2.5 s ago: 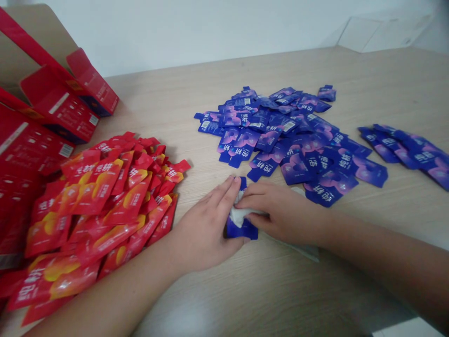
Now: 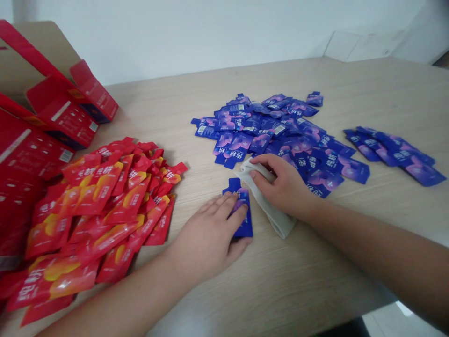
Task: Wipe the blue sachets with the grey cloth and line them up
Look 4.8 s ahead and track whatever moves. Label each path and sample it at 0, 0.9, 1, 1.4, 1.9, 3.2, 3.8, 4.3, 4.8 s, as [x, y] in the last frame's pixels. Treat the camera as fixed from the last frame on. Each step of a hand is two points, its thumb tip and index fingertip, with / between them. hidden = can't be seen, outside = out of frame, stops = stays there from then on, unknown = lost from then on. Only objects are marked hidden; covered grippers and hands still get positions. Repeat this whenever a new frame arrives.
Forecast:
grey cloth: [269, 204] [274, 220] [269, 239] [272, 221] [267, 241] [271, 231] [264, 228] [269, 216] [274, 243]
blue sachet: [241, 212] [237, 207] [234, 206] [239, 213] [233, 207] [238, 214] [238, 214] [240, 215] [237, 209]
left hand: [249, 243]/[247, 207] [249, 246]/[230, 178] [247, 247]/[232, 178] [250, 244]/[236, 184] [248, 236]/[235, 180] [245, 246]/[236, 184] [246, 243]/[236, 185] [245, 242]/[234, 184] [244, 241]/[237, 187]
right hand: [253, 173]/[250, 163] [252, 201]/[243, 189] [246, 221]/[234, 214] [244, 200]/[237, 198] [244, 221]/[232, 217] [243, 212]/[235, 211] [241, 219]/[234, 208] [242, 205]/[235, 199] [247, 233]/[237, 228]

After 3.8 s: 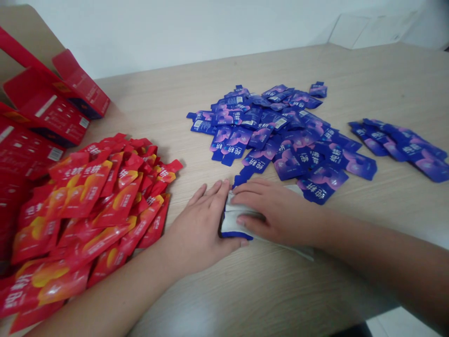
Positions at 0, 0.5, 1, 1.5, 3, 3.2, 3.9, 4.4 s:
grey cloth: [263, 229] [269, 216] [274, 245] [277, 215] [273, 245] [272, 240] [274, 231] [276, 224]
right hand: [239, 220]/[232, 209] [240, 204]/[233, 198] [245, 234]/[234, 230] [243, 193]/[235, 189] [245, 231]/[234, 232] [243, 227]/[232, 230] [245, 209]/[232, 206] [245, 204]/[232, 203]

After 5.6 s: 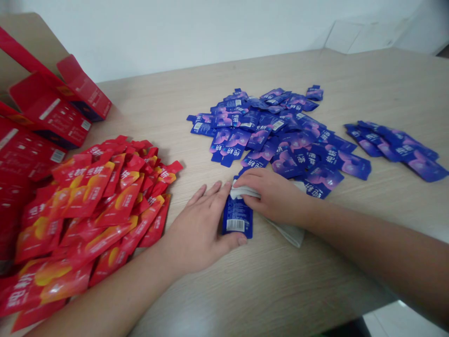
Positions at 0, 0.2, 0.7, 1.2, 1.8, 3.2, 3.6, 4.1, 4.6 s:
grey cloth: [277, 219] [278, 219] [274, 229] [275, 231] [277, 220] [273, 242] [278, 223] [274, 241] [285, 210]
blue sachet: [238, 213] [238, 213] [238, 214] [239, 215] [239, 216] hidden [241, 216] [236, 210] [241, 202]
left hand: [250, 242]/[233, 185] [246, 236]/[233, 185] [248, 240]/[234, 185] [247, 252]/[234, 185] [248, 250]/[234, 185] unknown
right hand: [245, 195]/[233, 190] [246, 194]/[235, 189] [245, 208]/[232, 205] [245, 207]/[233, 202] [246, 196]/[236, 193] [244, 230]/[234, 230] [244, 196]/[236, 194] [248, 229]/[237, 231] [253, 182]/[249, 176]

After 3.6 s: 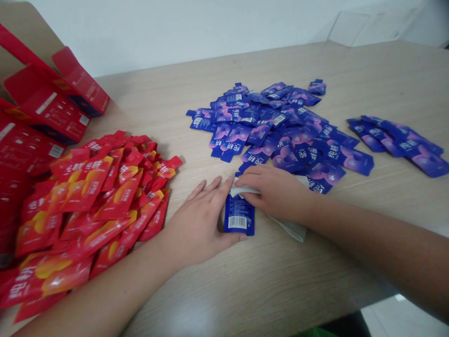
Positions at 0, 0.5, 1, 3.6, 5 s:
grey cloth: [277, 217] [273, 235] [284, 205] [279, 195] [279, 195]
blue sachet: [240, 211] [235, 205] [241, 197] hidden hidden
left hand: [244, 238]/[233, 179] [245, 238]/[235, 180] [229, 211]/[237, 192] [247, 212]/[260, 200] [256, 230]/[262, 200]
right hand: [243, 191]/[236, 189] [247, 224]/[236, 225] [252, 177]/[249, 171] unknown

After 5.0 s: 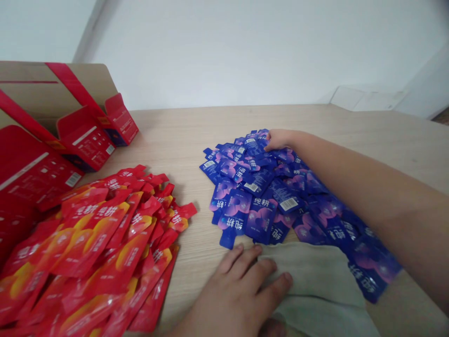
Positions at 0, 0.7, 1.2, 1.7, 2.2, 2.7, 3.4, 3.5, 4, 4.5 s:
grey cloth: [316, 286] [316, 286] [316, 286] [316, 286] [316, 286] [316, 286] outside outside outside outside
blue sachet: hidden hidden [271, 143] [241, 267] [236, 230] [241, 243] [253, 287] [267, 310] [280, 312] [258, 309]
blue sachet: hidden hidden [278, 133] [261, 264] [304, 218] [292, 209] hidden hidden hidden hidden
left hand: [284, 330]/[291, 280] [282, 330]/[292, 280] outside/[280, 262] [273, 293]/[264, 255] [249, 256]/[255, 254] [249, 266]/[242, 226] outside/[235, 254] outside/[246, 261] outside/[280, 310] outside/[268, 280]
right hand: [264, 152]/[269, 148] [260, 157]/[256, 148] [261, 133]/[262, 129] [245, 300]/[234, 250] [295, 183]/[281, 181] [280, 186]/[282, 184] [305, 278]/[283, 257] [305, 273]/[283, 242] [296, 270]/[286, 251] [298, 276]/[283, 259]

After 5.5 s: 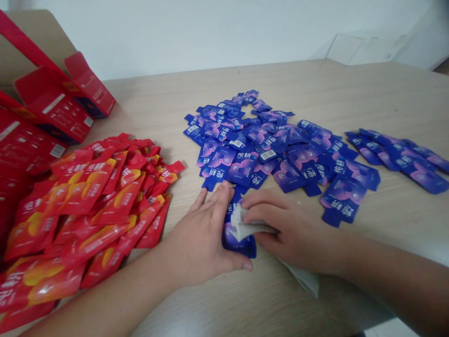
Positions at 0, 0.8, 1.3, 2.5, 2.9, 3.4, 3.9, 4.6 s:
grey cloth: [277, 251] [283, 239] [272, 258] [274, 243] [278, 233] [274, 258] [278, 234] [277, 242]
blue sachet: [240, 230] [239, 233] [233, 226] [236, 229] [240, 223] [234, 215] [239, 224] [239, 225]
left hand: [251, 269]/[232, 182] [247, 272]/[236, 191] [237, 262]/[239, 196] [228, 250]/[236, 192] [244, 255]/[235, 189] [240, 249]/[236, 193] [239, 248]/[235, 191] [243, 251]/[237, 192]
right hand: [255, 229]/[243, 226] [245, 210]/[236, 211] [249, 252]/[237, 257] [243, 222]/[234, 224] [247, 203]/[238, 201] [248, 245]/[236, 253] [246, 202]/[235, 202] [248, 217]/[240, 218]

